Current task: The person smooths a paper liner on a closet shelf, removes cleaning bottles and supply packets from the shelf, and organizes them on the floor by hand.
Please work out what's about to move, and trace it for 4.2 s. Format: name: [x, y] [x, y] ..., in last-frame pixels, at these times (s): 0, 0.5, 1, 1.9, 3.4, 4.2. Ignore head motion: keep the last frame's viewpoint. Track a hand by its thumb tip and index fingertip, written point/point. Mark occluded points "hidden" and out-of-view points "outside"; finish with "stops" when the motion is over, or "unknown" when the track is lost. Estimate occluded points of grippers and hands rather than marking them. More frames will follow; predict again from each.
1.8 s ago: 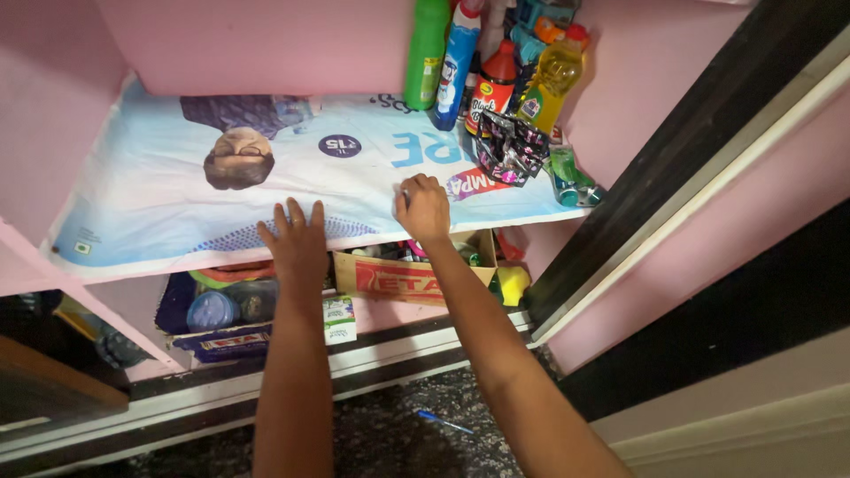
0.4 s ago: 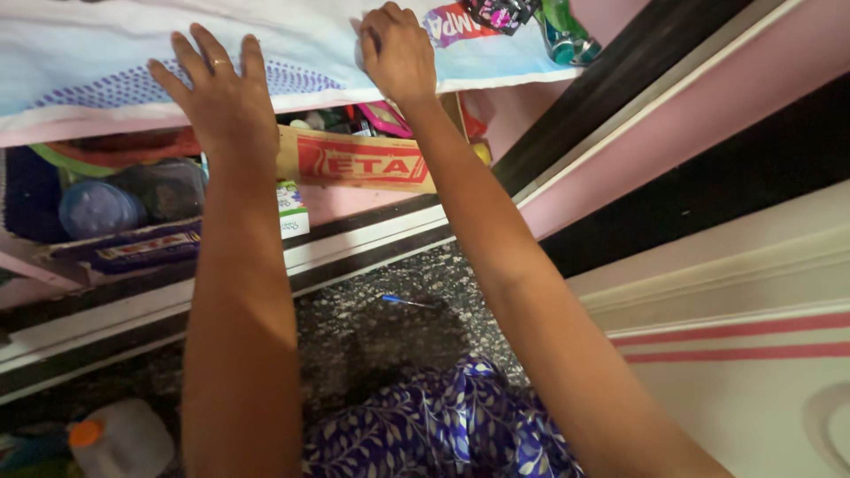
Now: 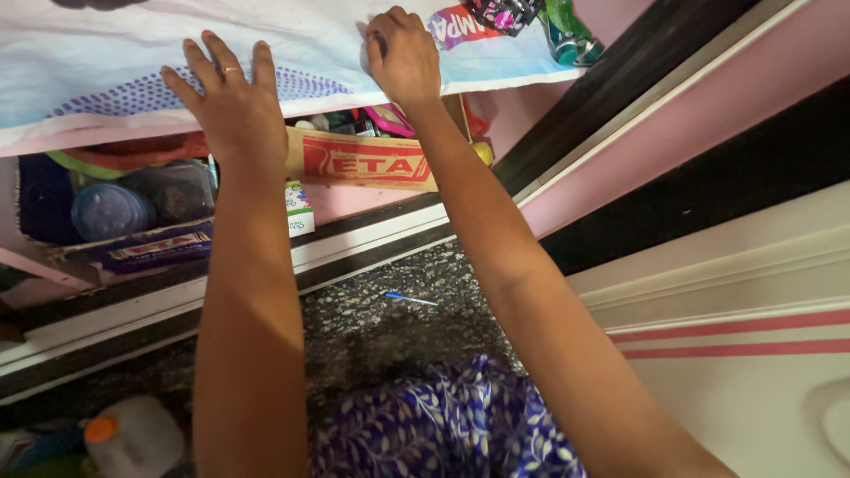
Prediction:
left hand: [257, 90]/[256, 42] [260, 111]/[264, 55] [257, 84]/[258, 46] [255, 107]/[261, 60] [238, 206]/[159, 151] [309, 44]/[279, 20]
right hand: [372, 39]/[374, 36] [369, 43]/[374, 45] [370, 40]/[371, 38] [329, 50]/[339, 52] [355, 66]/[354, 42] [365, 84]/[354, 75]

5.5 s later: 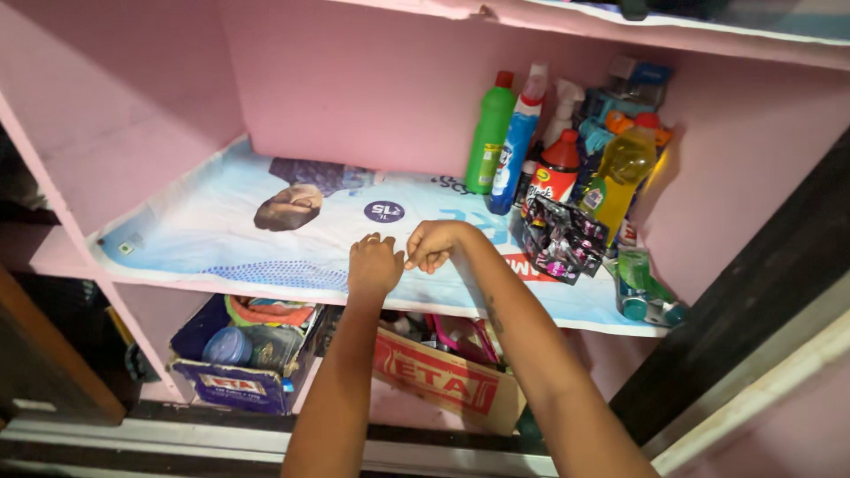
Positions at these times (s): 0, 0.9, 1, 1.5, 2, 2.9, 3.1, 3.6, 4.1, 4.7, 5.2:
blue Domex cleaner bottle: [515, 143] [515, 143] [515, 143] [515, 143] [503, 162] [446, 200] [359, 198] [1, 396] outside outside outside
left hand: [402, 254]/[390, 247] [402, 255]/[394, 245] [402, 254]/[395, 244] [400, 254]/[394, 249] [391, 254]/[388, 257] [423, 250]/[383, 208] [418, 238]/[345, 196] [106, 387]/[9, 322] outside outside outside
right hand: [409, 268]/[416, 263] [404, 242]/[413, 248] [403, 243]/[413, 249] [408, 232]/[417, 246] [509, 113]/[521, 71] [441, 174]/[431, 137] [364, 193]/[343, 150] outside outside outside outside

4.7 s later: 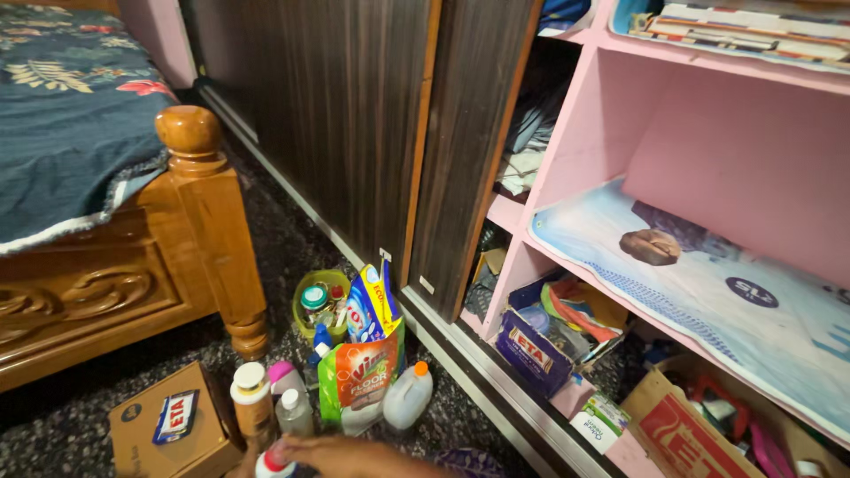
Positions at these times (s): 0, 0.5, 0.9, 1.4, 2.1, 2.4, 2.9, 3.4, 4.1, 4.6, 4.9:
red Black Belt bottle: outside outside outside outside outside outside outside outside outside [579, 226] [247, 288]
left hand: [299, 458]/[290, 420] [267, 461]/[278, 427] [317, 359]/[318, 340] [609, 293]/[614, 263] [812, 390]/[789, 360] [814, 388]/[792, 363] [816, 386]/[794, 364] [821, 386]/[799, 365] [840, 374]/[822, 320] [495, 252]/[496, 218] [180, 307]/[163, 271]
right hand: [305, 476]/[272, 455] [322, 477]/[299, 428] [370, 411]/[358, 364] [643, 289]/[638, 281] outside outside outside outside outside [559, 228]/[621, 146] [235, 299]/[259, 203]

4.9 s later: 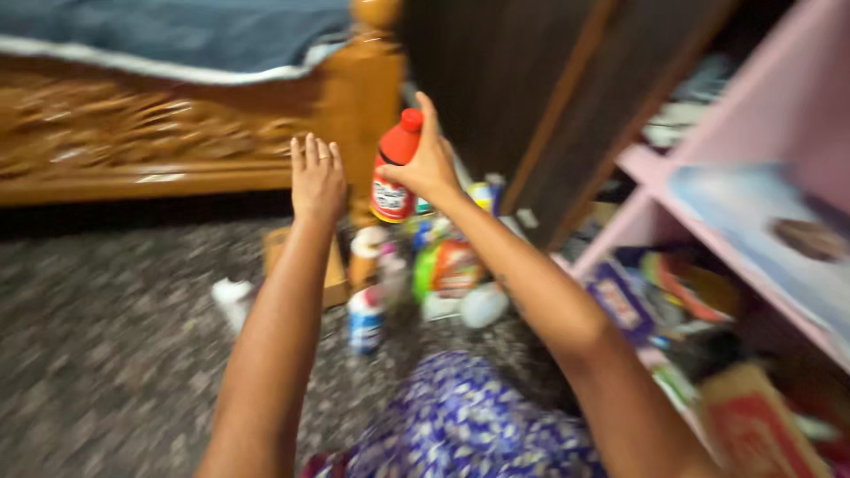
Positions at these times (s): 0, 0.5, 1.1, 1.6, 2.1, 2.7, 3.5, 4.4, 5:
red Black Belt bottle: [396, 167] [227, 287] [275, 272] [302, 315] [305, 341] [289, 336] [277, 335] stops
left hand: [337, 173]/[332, 141] [239, 330]/[215, 262] [298, 283]/[272, 244] [319, 331]/[299, 289] [319, 356]/[303, 321] [308, 349]/[294, 318] [281, 346]/[274, 310] [206, 271]/[189, 246] [251, 228]/[239, 202]
right hand: [383, 175]/[422, 96] [218, 292]/[243, 217] [280, 274]/[283, 231] [307, 309]/[298, 291] [314, 336]/[306, 322] [300, 335]/[284, 320] [311, 333]/[315, 294] [313, 267]/[328, 230] [349, 220]/[366, 185]

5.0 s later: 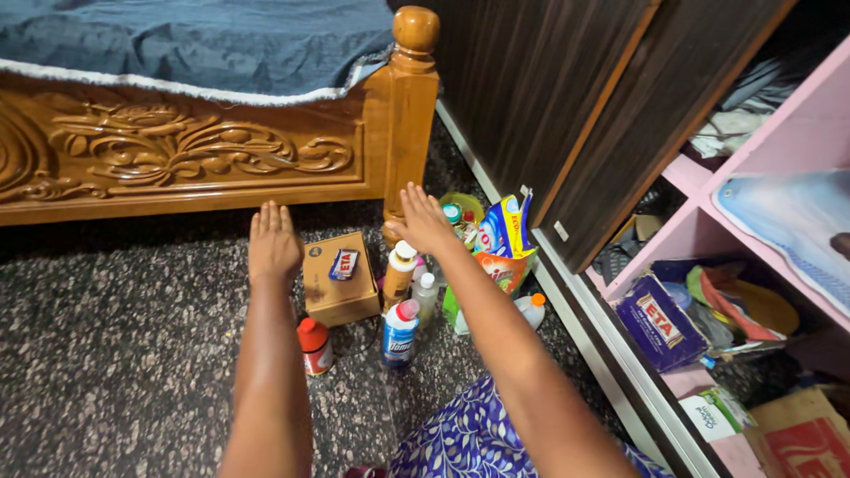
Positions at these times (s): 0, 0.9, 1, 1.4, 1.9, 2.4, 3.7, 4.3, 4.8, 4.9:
left hand: [292, 230]/[279, 204] [420, 209]/[413, 179] [419, 212]/[412, 182] [423, 212]/[419, 184] [472, 212]/[469, 186] [539, 216]/[538, 185] [786, 266]/[803, 240] outside outside outside
right hand: [389, 223]/[406, 188] [458, 216]/[477, 187] [459, 220]/[477, 191] [463, 217]/[482, 189] [498, 217]/[515, 192] [562, 221]/[585, 197] [826, 280]/[848, 277] outside outside outside

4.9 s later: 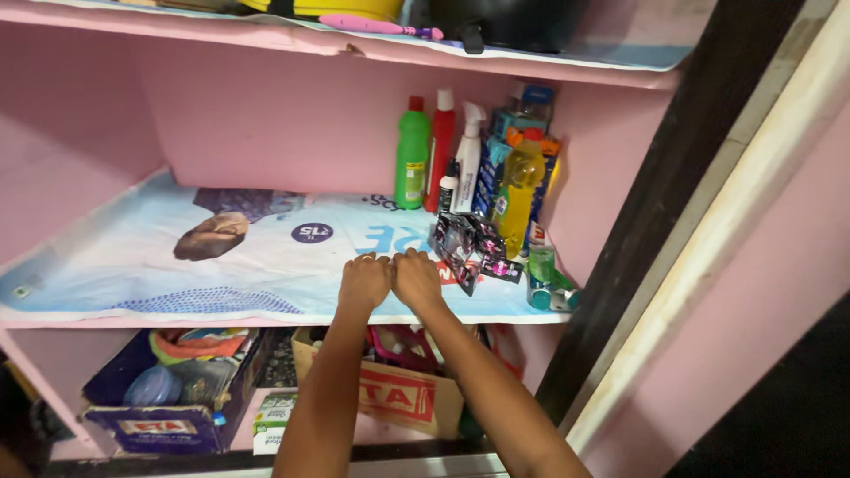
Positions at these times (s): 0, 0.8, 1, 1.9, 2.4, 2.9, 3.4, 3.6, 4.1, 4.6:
strip of black and pink sachets: [471, 248] [471, 248] [471, 248] [464, 249] [461, 246] [447, 244] [443, 245] [438, 247] [421, 243] [420, 243]
right hand: [394, 268]/[400, 266] [399, 265]/[403, 243] [409, 254]/[417, 228] [431, 243]/[432, 222] [441, 246]/[445, 224] [439, 243]/[459, 222] [443, 249]/[452, 239] [441, 247]/[444, 224] [415, 264]/[449, 228] [422, 264]/[446, 235]

